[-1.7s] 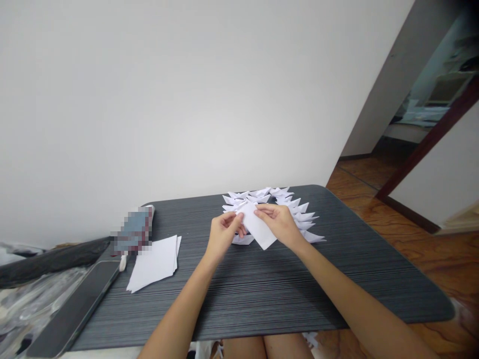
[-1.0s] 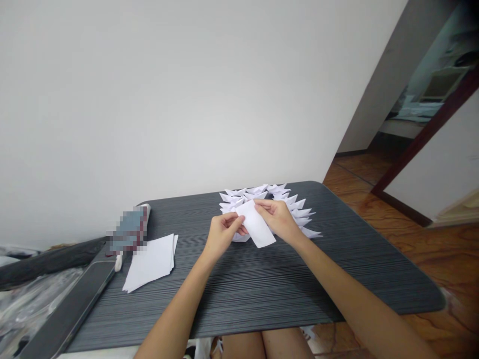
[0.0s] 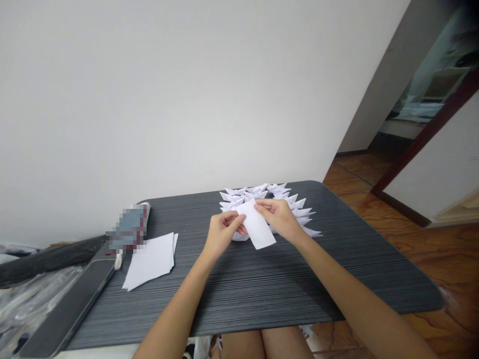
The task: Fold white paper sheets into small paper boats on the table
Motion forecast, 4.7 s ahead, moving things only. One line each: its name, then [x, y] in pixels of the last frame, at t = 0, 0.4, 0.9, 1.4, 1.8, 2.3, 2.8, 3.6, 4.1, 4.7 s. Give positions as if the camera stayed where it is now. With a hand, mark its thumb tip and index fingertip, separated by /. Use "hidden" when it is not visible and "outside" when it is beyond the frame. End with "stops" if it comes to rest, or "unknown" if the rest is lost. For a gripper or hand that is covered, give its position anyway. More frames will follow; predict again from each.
white folded paper sheet: [256, 225] [252, 230] [257, 223] [265, 214] [248, 218] [251, 227] [247, 221] [253, 212] [257, 220] [252, 235]
left hand: [247, 217]/[248, 221] [240, 213]/[241, 222] [254, 220]/[250, 232] [249, 218]/[249, 231] [243, 214]/[242, 221] [238, 220]/[240, 220] [243, 219]/[243, 208] [247, 217]/[249, 218] [251, 222]/[254, 231] [249, 223]/[244, 242]
right hand: [253, 206]/[246, 206] [250, 208]/[246, 212] [259, 201]/[255, 204] [268, 193]/[265, 196] [250, 213]/[245, 216] [256, 218]/[249, 220] [254, 216]/[244, 211] [254, 205]/[252, 204] [254, 205]/[255, 210] [244, 217]/[248, 223]

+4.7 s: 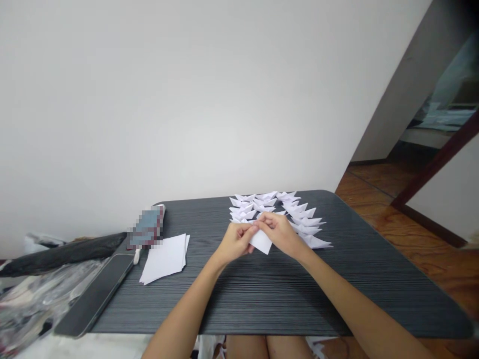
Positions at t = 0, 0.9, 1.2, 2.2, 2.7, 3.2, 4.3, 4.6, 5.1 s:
white folded paper sheet: [261, 239] [263, 228] [266, 226] [261, 218] [262, 221] [263, 226] [267, 227] [267, 229] [265, 234]
left hand: [259, 227]/[254, 246] [255, 224]/[258, 208] [257, 226]/[258, 205] [253, 224]/[254, 220] [254, 223]/[254, 222] [255, 223]/[255, 217] [258, 228]/[262, 231] [261, 227]/[261, 230] [263, 226]/[260, 234]
right hand: [255, 222]/[258, 228] [260, 218]/[262, 224] [264, 215]/[264, 222] [265, 221]/[259, 213] [261, 215]/[265, 219] [262, 215]/[267, 217] [263, 217]/[272, 216] [262, 218]/[268, 213] [257, 221]/[261, 230]

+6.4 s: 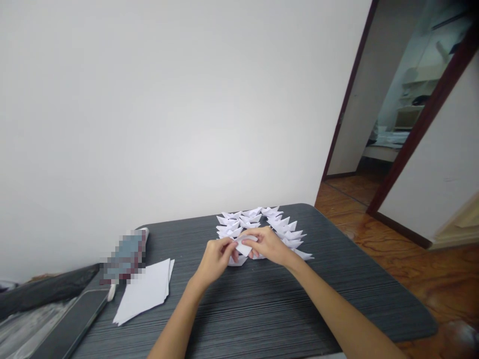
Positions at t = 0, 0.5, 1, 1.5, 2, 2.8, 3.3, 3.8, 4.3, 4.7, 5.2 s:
white folded paper sheet: [244, 246] [244, 247] [246, 247] [246, 245] [248, 248] [242, 250] [241, 234] [238, 233] [231, 244] [239, 233] [239, 233]
left hand: [238, 243]/[240, 255] [236, 240]/[239, 250] [239, 242]/[242, 252] [238, 241]/[242, 250] [240, 244]/[242, 251] [236, 244]/[234, 260] [235, 246]/[240, 237] [229, 235]/[228, 233] [230, 236]/[229, 236] [237, 243]/[240, 235] [241, 245]/[239, 233]
right hand: [242, 243]/[235, 240] [252, 246]/[238, 245] [252, 245]/[240, 249] [251, 242]/[241, 244] [250, 248]/[244, 251] [246, 235]/[239, 239] [236, 239]/[233, 229] [241, 237]/[234, 224] [231, 242]/[235, 258] [238, 237]/[240, 246] [238, 239]/[240, 247]

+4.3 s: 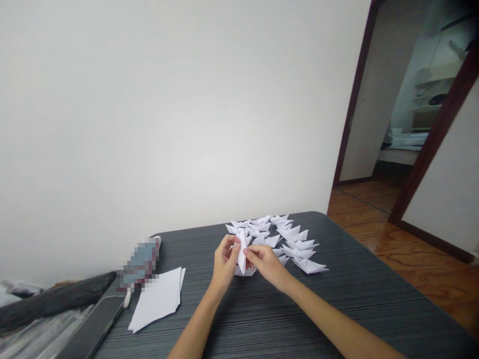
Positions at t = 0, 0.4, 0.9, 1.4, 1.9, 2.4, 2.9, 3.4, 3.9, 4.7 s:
white folded paper sheet: [242, 252] [250, 241] [250, 241] [250, 242] [251, 243] [247, 253] [254, 259] [250, 254] [255, 256] [254, 245]
left hand: [241, 244]/[240, 244] [248, 251]/[250, 243] [251, 253]/[249, 241] [247, 248]/[248, 239] [240, 246]/[242, 237] [243, 244]/[245, 241] [249, 248]/[252, 250] [244, 245]/[245, 245] [251, 249]/[252, 253] [258, 260]/[250, 235]
right hand: [242, 250]/[246, 267] [248, 245]/[251, 255] [248, 247]/[251, 256] [249, 251]/[249, 257] [256, 242]/[250, 234] [254, 249]/[241, 243] [253, 253]/[241, 249] [253, 245]/[248, 244] [251, 243]/[250, 249] [256, 237]/[254, 242]

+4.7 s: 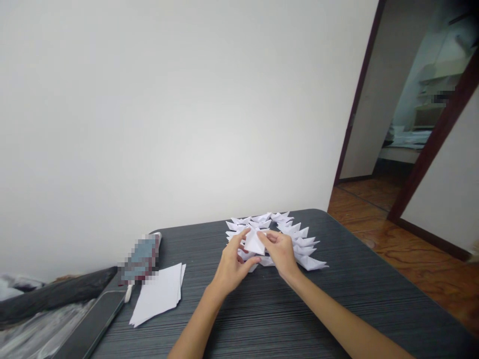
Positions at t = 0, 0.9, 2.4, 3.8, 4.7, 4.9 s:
white folded paper sheet: [254, 241] [247, 241] [252, 239] [251, 254] [255, 248] [254, 239]
left hand: [258, 256]/[250, 231] [247, 246]/[249, 235] [251, 250]/[250, 240] [248, 245]/[248, 251] [250, 249]/[252, 237] [246, 250]/[251, 237]
right hand: [257, 233]/[255, 238] [252, 245]/[244, 232] [257, 244]/[251, 241] [251, 245]/[255, 242] [257, 237]/[253, 237] [260, 231]/[255, 234]

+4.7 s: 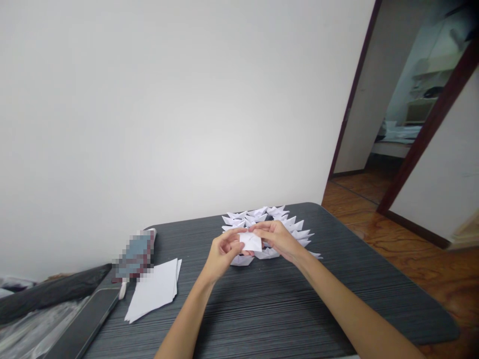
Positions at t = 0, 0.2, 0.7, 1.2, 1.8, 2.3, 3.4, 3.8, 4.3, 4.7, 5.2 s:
white folded paper sheet: [251, 242] [250, 233] [245, 235] [249, 241] [250, 245] [248, 240] [247, 246] [249, 245] [244, 245] [248, 242] [246, 238]
left hand: [246, 243]/[248, 231] [241, 244]/[247, 231] [241, 238]/[248, 244] [240, 241]/[244, 235] [243, 239]/[247, 238] [244, 242]/[246, 237] [247, 243]/[249, 244] [247, 242]/[249, 255] [241, 235]/[247, 239] [249, 245]/[246, 233] [242, 238]/[244, 228]
right hand: [253, 232]/[249, 231] [255, 226]/[251, 228] [249, 234]/[249, 241] [255, 237]/[247, 234] [256, 242]/[250, 243] [252, 235]/[245, 234] [250, 238]/[249, 240] [249, 233]/[252, 238] [249, 234]/[251, 237] [248, 240]/[245, 232] [250, 235]/[243, 231]

